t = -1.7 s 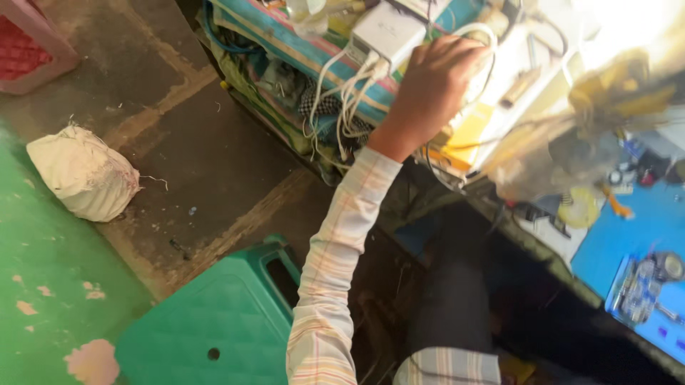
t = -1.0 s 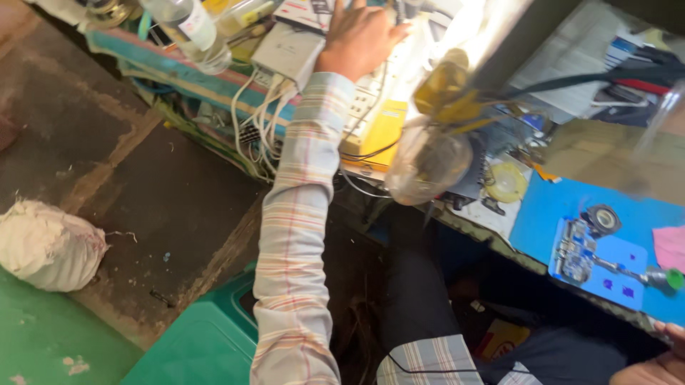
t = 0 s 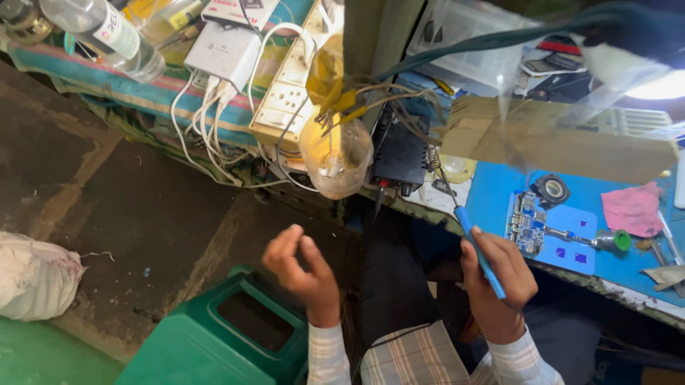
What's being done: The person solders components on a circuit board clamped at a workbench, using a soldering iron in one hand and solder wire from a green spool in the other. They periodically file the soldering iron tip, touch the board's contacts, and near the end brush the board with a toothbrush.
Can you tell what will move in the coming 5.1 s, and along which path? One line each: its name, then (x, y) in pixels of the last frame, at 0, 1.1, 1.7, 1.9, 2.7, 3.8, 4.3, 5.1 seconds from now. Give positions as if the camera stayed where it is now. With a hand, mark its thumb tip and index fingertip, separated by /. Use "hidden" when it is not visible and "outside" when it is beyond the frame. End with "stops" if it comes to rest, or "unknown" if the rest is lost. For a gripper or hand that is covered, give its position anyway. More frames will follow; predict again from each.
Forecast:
blue-handled soldering iron: (472, 238) (441, 215) stops
teal and yellow toothbrush: (70, 42) (70, 42) (70, 42) (70, 42) (70, 42) hidden (34, 20) (406, 262)
left hand: (305, 237)/(297, 227) (336, 310)/(329, 301) (373, 361)/(357, 342) (374, 363)/(356, 342) (376, 378)/(368, 352) (42, 10)/outside (31, 37)/(22, 25) (366, 300)/(383, 274)
right hand: (467, 240)/(476, 228) (384, 262)/(419, 219) outside outside (564, 269)/(588, 250) unknown

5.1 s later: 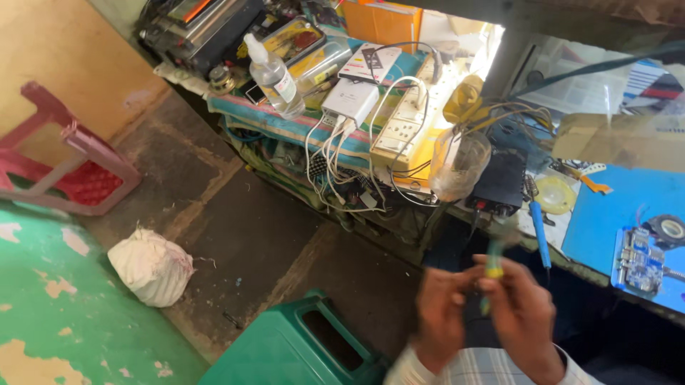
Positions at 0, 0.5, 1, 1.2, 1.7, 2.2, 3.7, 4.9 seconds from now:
teal and yellow toothbrush: (493, 269) outside outside outside outside outside outside outside
clear spray bottle: (274, 80) (261, 70) (326, 264) outside outside outside outside outside
left hand: (457, 291)/(471, 274) (296, 61)/(240, 60) (352, 240)/(366, 215) outside/(588, 359) outside outside outside outside
right hand: (487, 279)/(487, 259) (662, 357)/(670, 346) outside outside outside outside outside outside

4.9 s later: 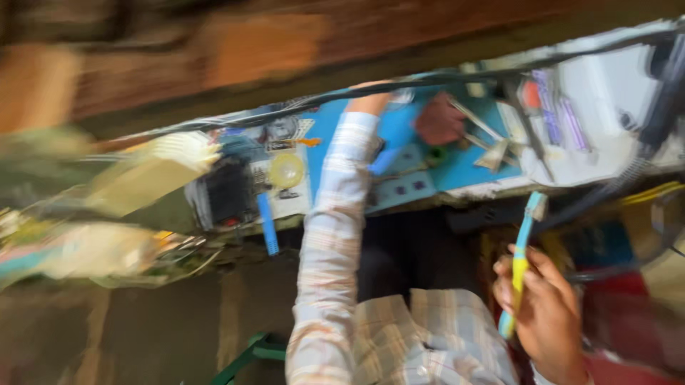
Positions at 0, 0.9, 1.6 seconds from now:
teal and yellow toothbrush: (520, 263) (495, 248) (501, 257)
left hand: (417, 26)/outside (473, 302)/(467, 300) (479, 310)/(473, 306)
right hand: (531, 277)/(516, 249) (537, 212)/(493, 243) (543, 232)/(492, 241)

